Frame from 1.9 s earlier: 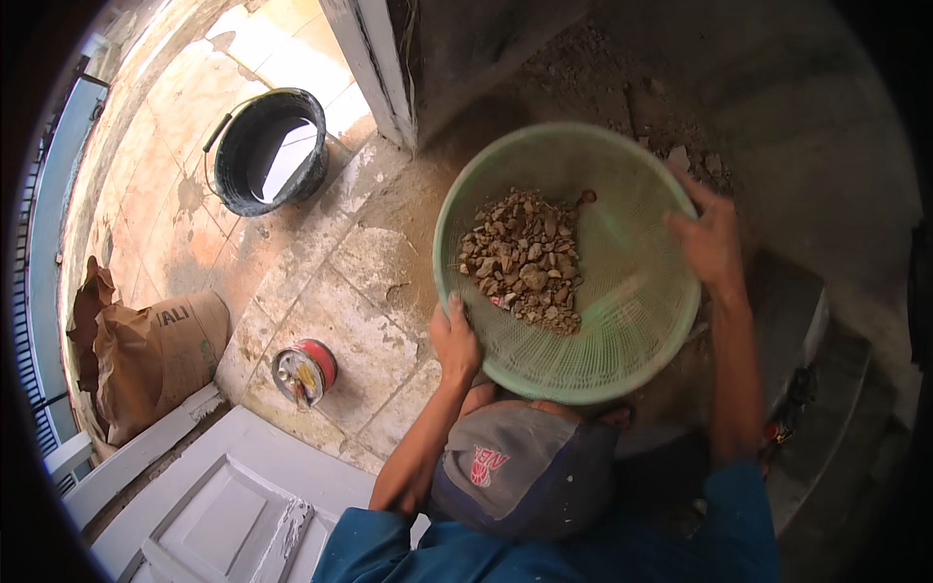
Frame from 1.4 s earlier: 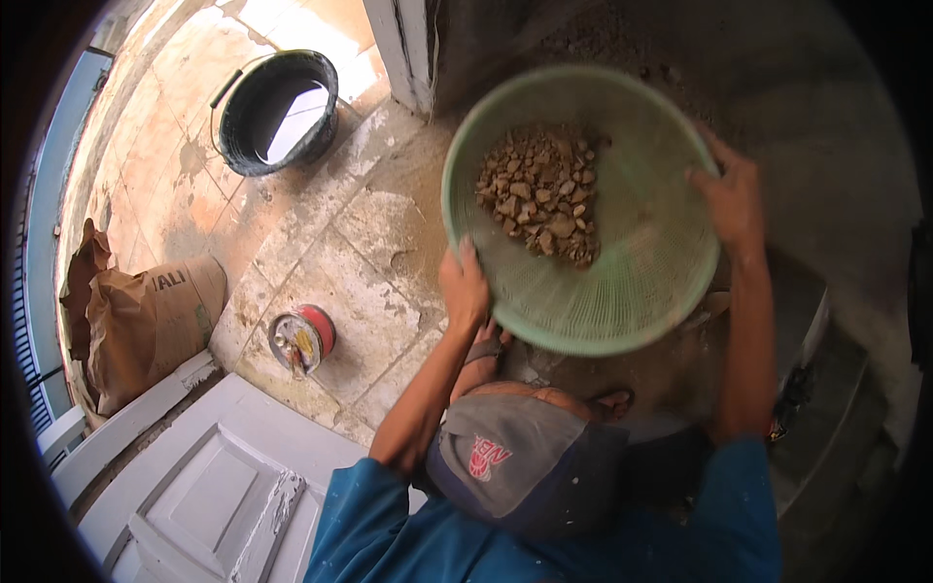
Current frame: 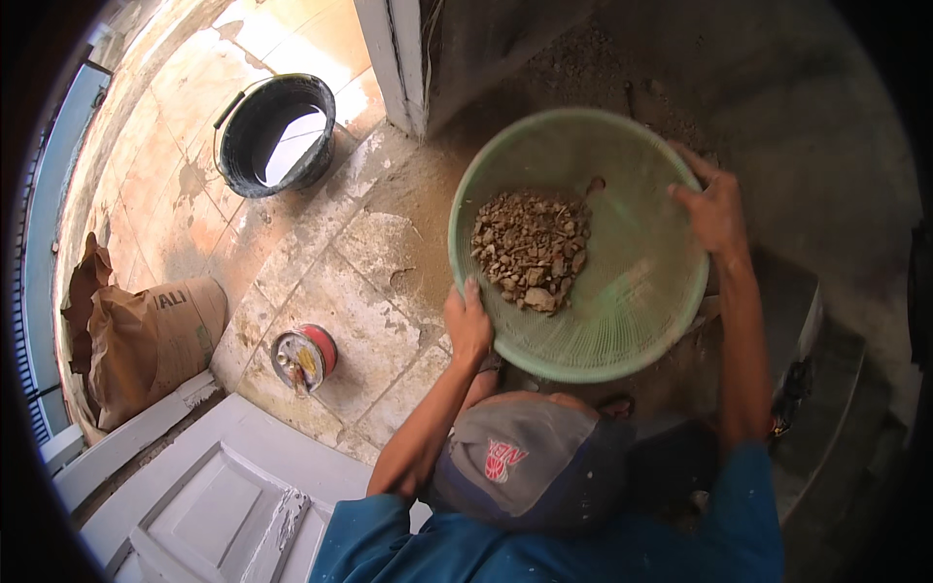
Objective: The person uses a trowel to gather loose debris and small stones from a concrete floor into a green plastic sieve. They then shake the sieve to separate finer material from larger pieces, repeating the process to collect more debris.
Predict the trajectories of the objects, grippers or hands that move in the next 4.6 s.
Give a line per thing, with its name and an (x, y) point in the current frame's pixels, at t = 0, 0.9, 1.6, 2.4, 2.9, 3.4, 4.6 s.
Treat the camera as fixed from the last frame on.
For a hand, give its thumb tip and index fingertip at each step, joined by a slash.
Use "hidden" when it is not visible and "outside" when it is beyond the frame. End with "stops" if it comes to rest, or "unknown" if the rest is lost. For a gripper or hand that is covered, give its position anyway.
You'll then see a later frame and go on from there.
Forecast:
green plastic sieve: (579, 245) (578, 262) (583, 223) (577, 259) (579, 250) (589, 231) (572, 215)
left hand: (466, 278)/(476, 275) (476, 294)/(483, 292) (483, 286)/(484, 278) (471, 281)/(474, 283) (477, 292)/(479, 293) (481, 286)/(481, 279) (524, 209)/(501, 189)
right hand: (680, 184)/(671, 144) (678, 187)/(670, 146) (680, 194)/(672, 151) (682, 197)/(672, 156) (681, 201)/(674, 159) (688, 197)/(686, 158) (622, 249)/(620, 247)

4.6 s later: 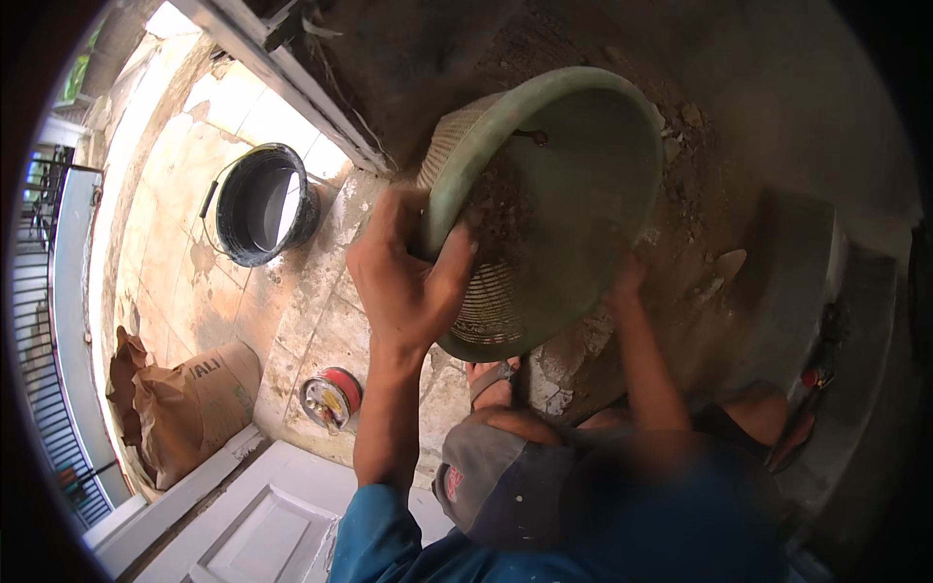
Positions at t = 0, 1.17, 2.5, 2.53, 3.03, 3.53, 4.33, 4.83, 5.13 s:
green plastic sieve: (536, 211) (500, 228) (473, 200) (467, 205) (475, 119) (492, 110) (512, 124) (506, 126) (517, 127)
left hand: (456, 230)/(432, 217) (448, 329)/(427, 313) (406, 212)/(397, 199) (403, 207)/(394, 193) (392, 118)/(390, 106) (418, 100)/(406, 99) (439, 87)/(426, 89) (435, 85)/(417, 86) (458, 83)/(423, 91)
right hand: (611, 228)/(610, 226) (563, 262)/(540, 249) (516, 256)/(512, 253) (515, 253)/(511, 252) (572, 144)/(561, 147) (567, 239)/(588, 220) (528, 199)/(539, 186) (576, 239)/(592, 222) (496, 271)/(512, 241)

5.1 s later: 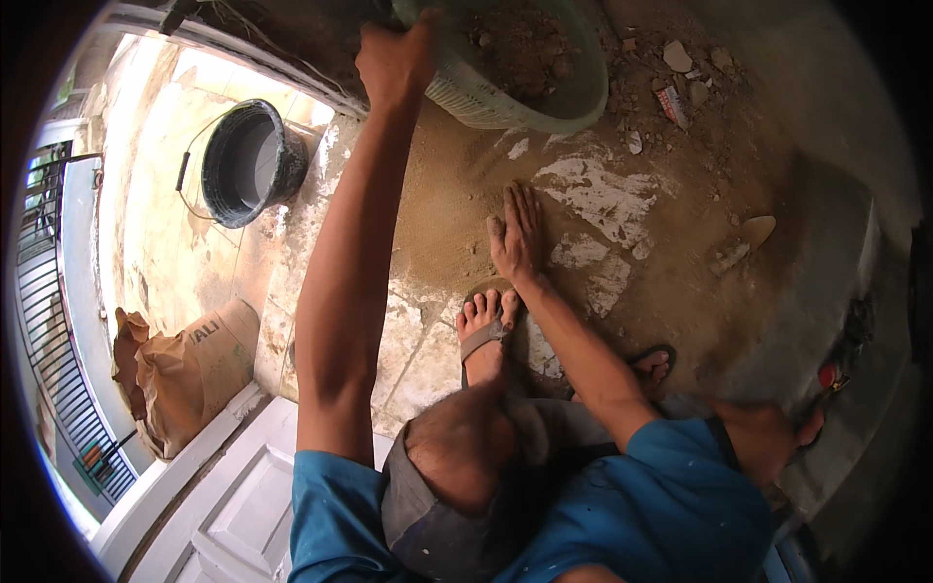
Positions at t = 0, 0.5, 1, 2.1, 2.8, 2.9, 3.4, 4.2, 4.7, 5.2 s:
green plastic sieve: (510, 61) (525, 48) (576, 4) (604, 9) stops
left hand: (428, 16)/(394, 29) (480, 1)/outside (470, 16)/outside (420, 164)/(415, 138) (418, 204)/(422, 184) (394, 209)/(395, 190) (419, 216)/(410, 194) (413, 222)/(404, 196) (426, 225)/(409, 200) (428, 229)/(409, 206)
right hand: (492, 224)/(511, 189) (607, 95)/(594, 97) (636, 39)/(626, 50) (467, 124)/(468, 103) (429, 216)/(426, 195) (456, 216)/(454, 185) (456, 216)/(476, 185) (565, 191)/(595, 172) (586, 193)/(606, 170) (480, 225)/(511, 193)

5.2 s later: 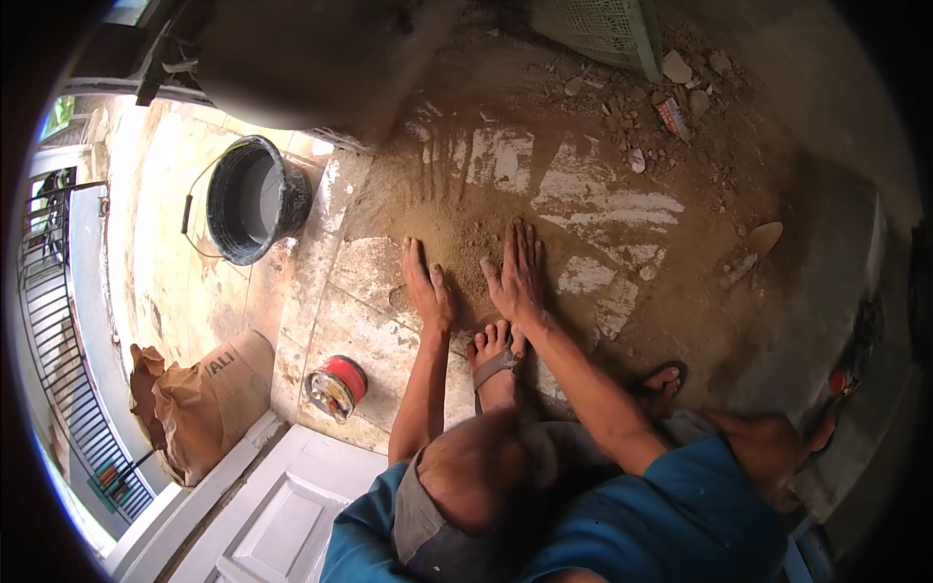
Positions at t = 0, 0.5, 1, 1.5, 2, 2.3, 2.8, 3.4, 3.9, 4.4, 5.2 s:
green plastic sieve: (598, 32) (598, 32) (598, 32) (598, 32) (598, 32) (598, 32) (598, 32) outside (608, 26) (608, 35) (615, 34)
pointed metal trowel: (755, 248) (755, 248) (755, 248) (755, 248) (755, 248) (755, 248) (740, 236) (754, 249) (765, 227) (757, 251) (757, 251)
left hand: (435, 263)/(414, 239) (417, 259)/(407, 235) (420, 257)/(409, 235) (407, 253)/(399, 230) (408, 251)/(390, 224) (411, 270)/(387, 240) (499, 160)/(458, 120) outside (578, 28)/outside (559, 52)/outside (571, 38)/outside
right hand: (486, 255)/(516, 221) (523, 257)/(544, 229) (494, 280)/(522, 253) (432, 253)/(446, 219) (523, 184)/(528, 177) (737, 207)/(740, 213) (717, 258)/(730, 259) (751, 290)/(767, 284) (736, 237)/(760, 218) (579, 129)/(600, 78) (594, 128)/(594, 98)

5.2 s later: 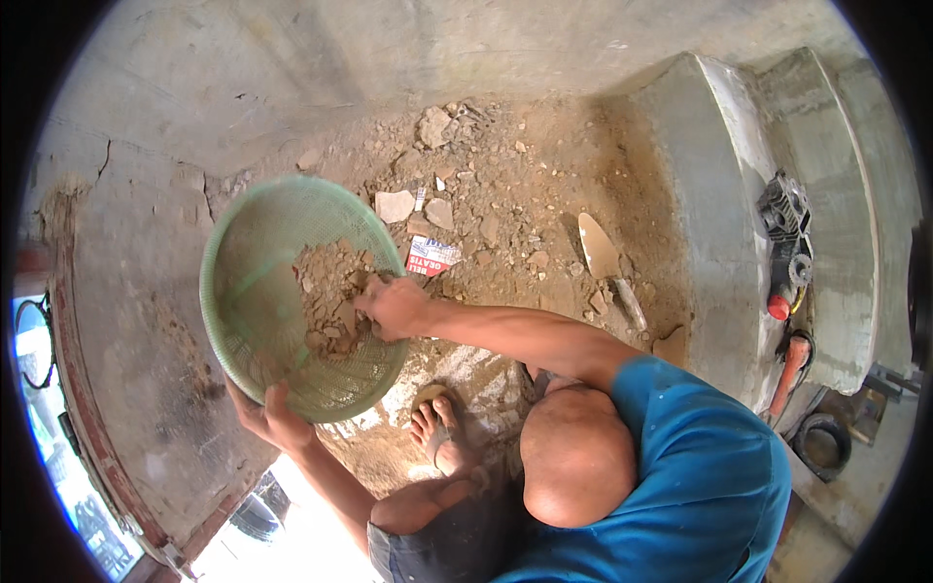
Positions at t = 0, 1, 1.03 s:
handful of small stones: (362, 306) (559, 341) (568, 347)
left hand: (279, 388)/(232, 348) (244, 365)/(219, 340) (243, 365)/(222, 337)
right hand: (381, 330)/(363, 302) (562, 316)/(552, 305) (577, 322)/(568, 311)

